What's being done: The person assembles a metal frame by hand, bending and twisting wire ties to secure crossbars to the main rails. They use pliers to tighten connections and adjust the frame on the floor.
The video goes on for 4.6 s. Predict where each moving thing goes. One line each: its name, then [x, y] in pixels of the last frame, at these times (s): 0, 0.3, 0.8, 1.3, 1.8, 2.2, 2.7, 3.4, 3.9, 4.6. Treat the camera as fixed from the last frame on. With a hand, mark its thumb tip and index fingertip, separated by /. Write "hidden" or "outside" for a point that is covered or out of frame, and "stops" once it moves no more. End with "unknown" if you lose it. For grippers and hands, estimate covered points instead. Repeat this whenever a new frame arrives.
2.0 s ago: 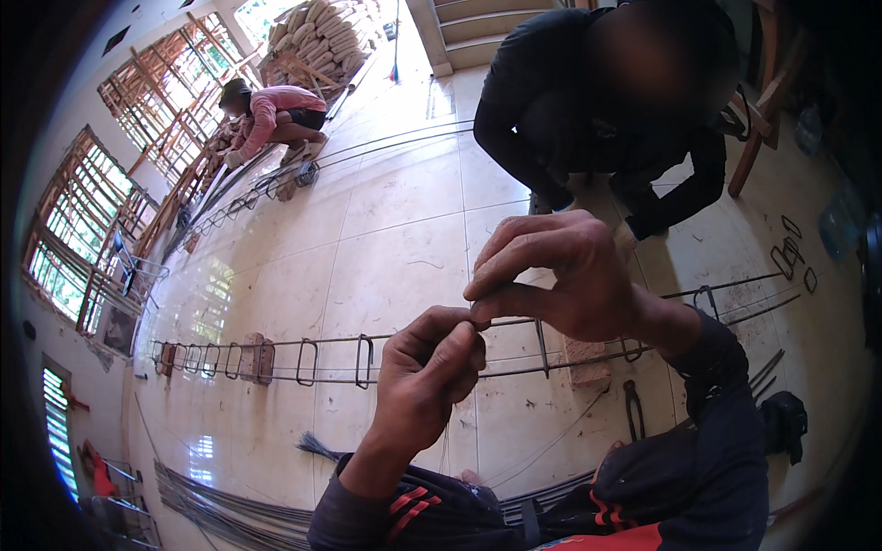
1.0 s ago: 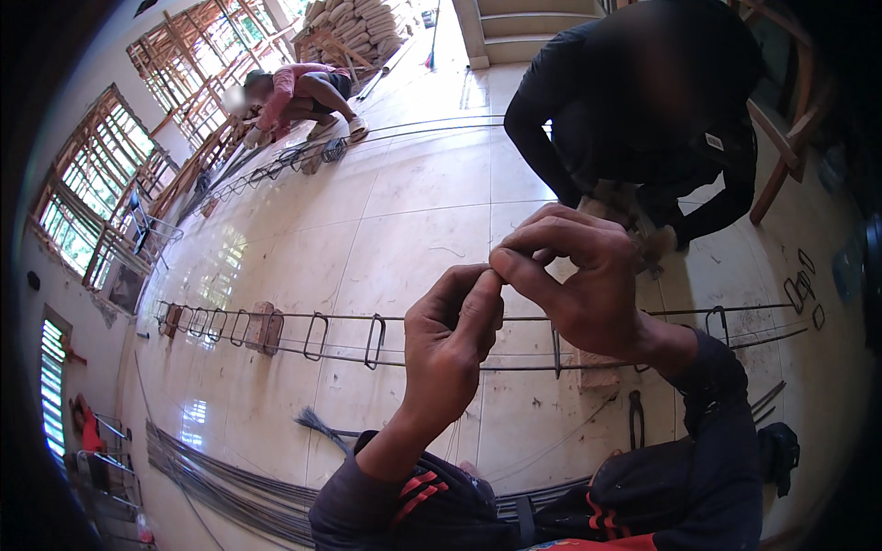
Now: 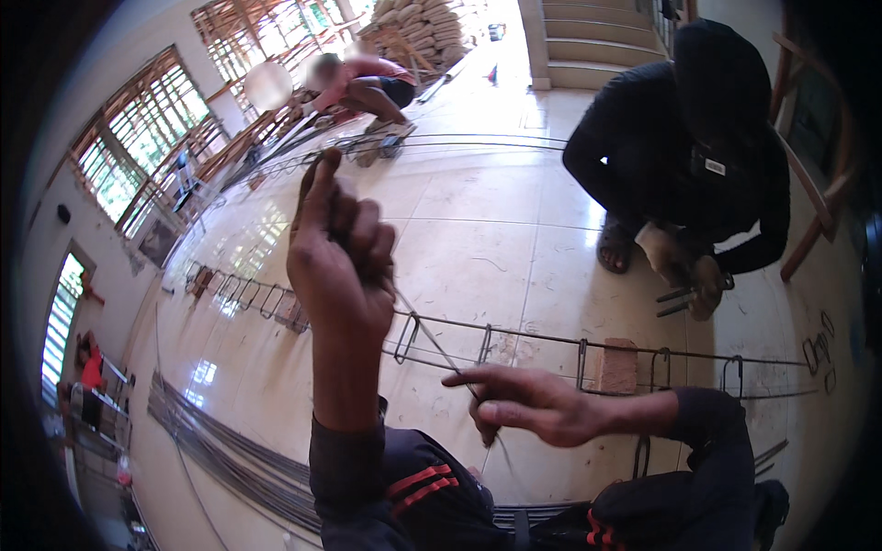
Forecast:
thin tie wire strand: [444, 354] [395, 386] [393, 360] [450, 365] [471, 345] [500, 361] [499, 383] [501, 314] [491, 313] [477, 322]
left hand: [317, 177]/[335, 154] [255, 261]/[265, 252] [253, 294]/[256, 293] [271, 231]/[273, 244] [379, 219]/[385, 215] [399, 202]/[408, 198] [409, 211]/[417, 209] [388, 236]/[394, 234] [385, 236]/[388, 229] [395, 221]/[402, 221]
right hand: [484, 411]/[449, 383] [489, 456]/[469, 447] [569, 365]/[557, 356] [570, 413]/[557, 399] [658, 458]/[637, 448] [610, 503]/[590, 497] [617, 502]/[590, 493] [663, 401]/[654, 395] [656, 433]/[642, 425] [688, 491]/[662, 493]

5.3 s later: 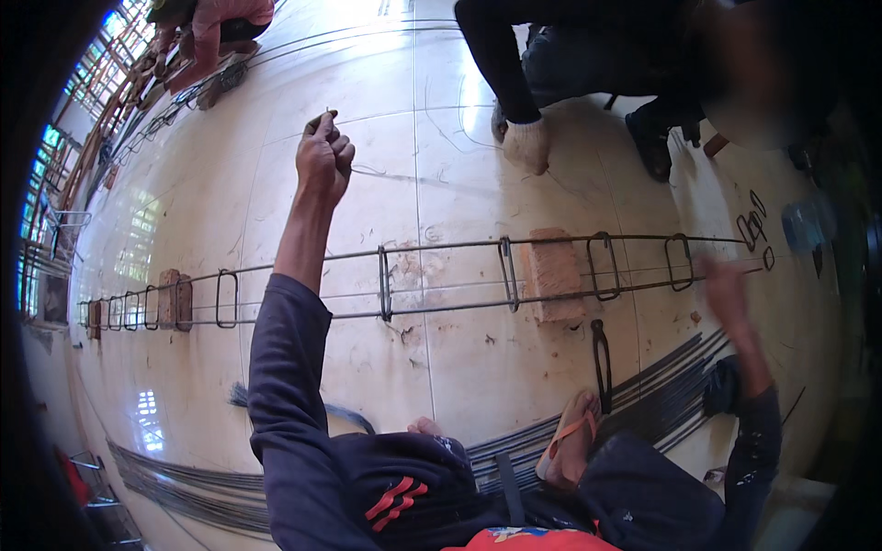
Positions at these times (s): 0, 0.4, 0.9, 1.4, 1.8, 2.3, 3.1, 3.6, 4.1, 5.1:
thin tie wire strand: [448, 183] [476, 195] [473, 216] [475, 191] [406, 211] [402, 210] [426, 293] [446, 291] [471, 300] [425, 271]
left hand: [324, 112]/[333, 108] [323, 122]/[330, 120] [345, 120]/[350, 123] [326, 110]/[331, 110] [285, 133]/[290, 136] [269, 144]/[273, 145] [341, 118]/[345, 120] [359, 132]/[368, 134] [403, 123]/[400, 129] [340, 139]/[348, 141]
right hand: [702, 274]/[702, 280] [767, 239]/[748, 240] [752, 263]/[741, 255] [765, 262]/[749, 249] [751, 397]/[736, 385] [763, 291]/[742, 278] [591, 496]/[567, 491] [593, 479]/[576, 474] [603, 495]/[584, 494] [647, 338]/[645, 334]

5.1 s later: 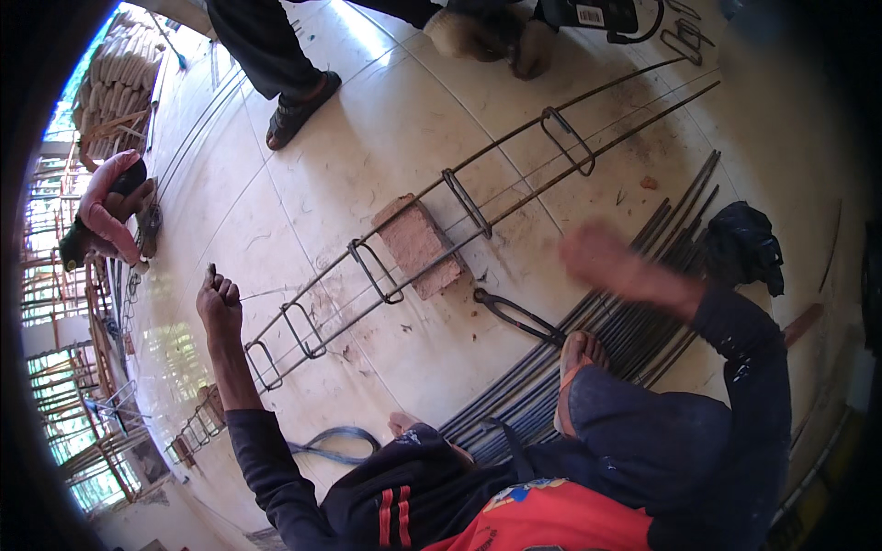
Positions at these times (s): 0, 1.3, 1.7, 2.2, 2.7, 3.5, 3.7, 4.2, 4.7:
thin tie wire strand: [331, 300] hidden [377, 317] [380, 304] [389, 273] [344, 311] [350, 294] [322, 299] [352, 299]
left hand: [205, 267]/[212, 262] [218, 295]/[211, 288] [232, 273]/[239, 265] [260, 294]/[267, 282] [400, 267]/[408, 241] [348, 310]/[350, 298] [350, 297]/[354, 285] [321, 302]/[323, 292] [356, 306]/[356, 297]
right hand: [570, 260]/[569, 255] [642, 430]/[620, 433] [605, 333]/[593, 329] [611, 287]/[590, 276] [487, 268]/[477, 261] [549, 263]/[527, 261] [569, 293]/[548, 288] [550, 372]/[525, 386] [519, 323]/[509, 328]

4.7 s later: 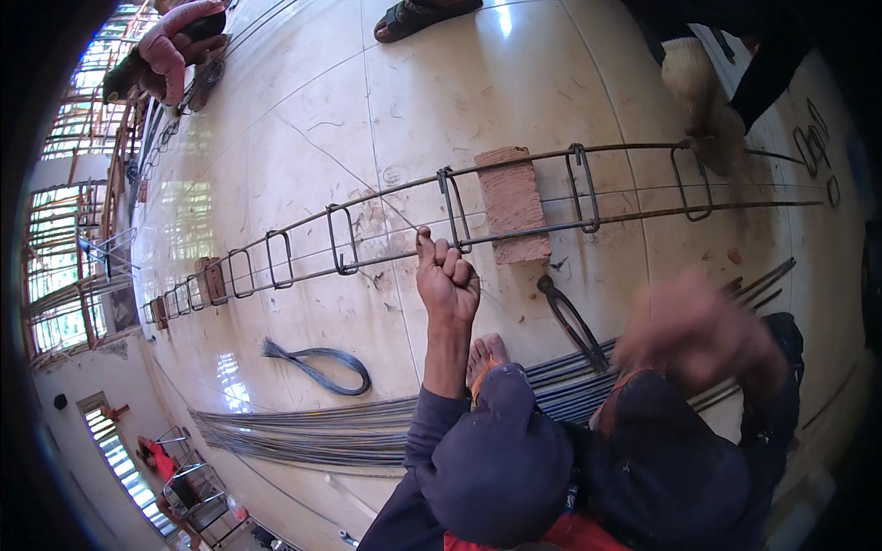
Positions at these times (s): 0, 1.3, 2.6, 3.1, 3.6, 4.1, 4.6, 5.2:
thin tie wire strand: [418, 229] [417, 226] [416, 237] [406, 248] [396, 246] [436, 262] [443, 236] [512, 258]
left hand: [418, 238]/[424, 229] [413, 228]/[418, 221] [417, 237]/[425, 228] [418, 234]/[427, 224] [399, 248]/[404, 238] [399, 228]/[406, 217] [418, 237]/[423, 226] [519, 258]/[508, 242]
right hand: [642, 354]/[626, 353] [606, 354]/[605, 345] [667, 166]/[651, 153] [664, 266]/[643, 259] [605, 368]/[585, 371] [602, 367]/[587, 365] [647, 232]/[634, 228] [775, 167]/[747, 133]

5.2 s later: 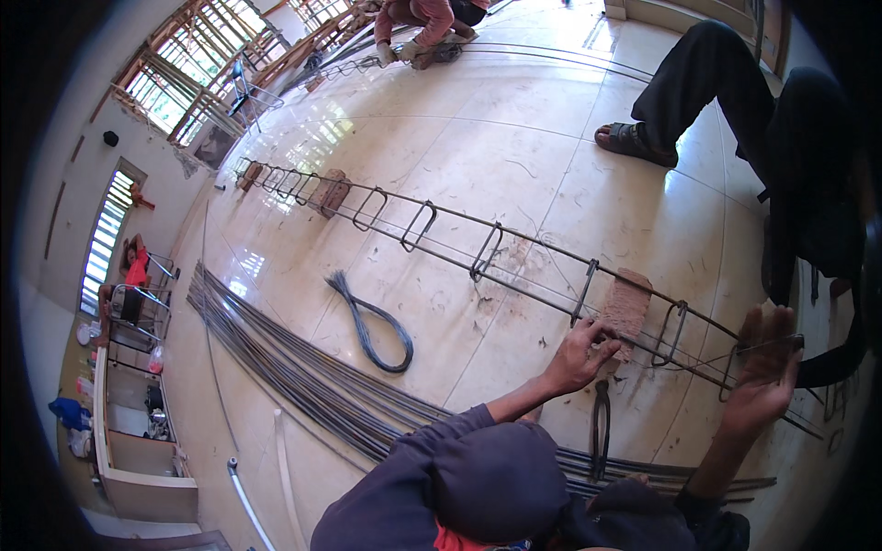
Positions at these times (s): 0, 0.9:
thin tie wire strand: [620, 337] [608, 312]
left hand: [616, 344]/[613, 332] [602, 316]/[597, 299]
right hand: [798, 349]/[790, 321] [660, 389]/[669, 382]

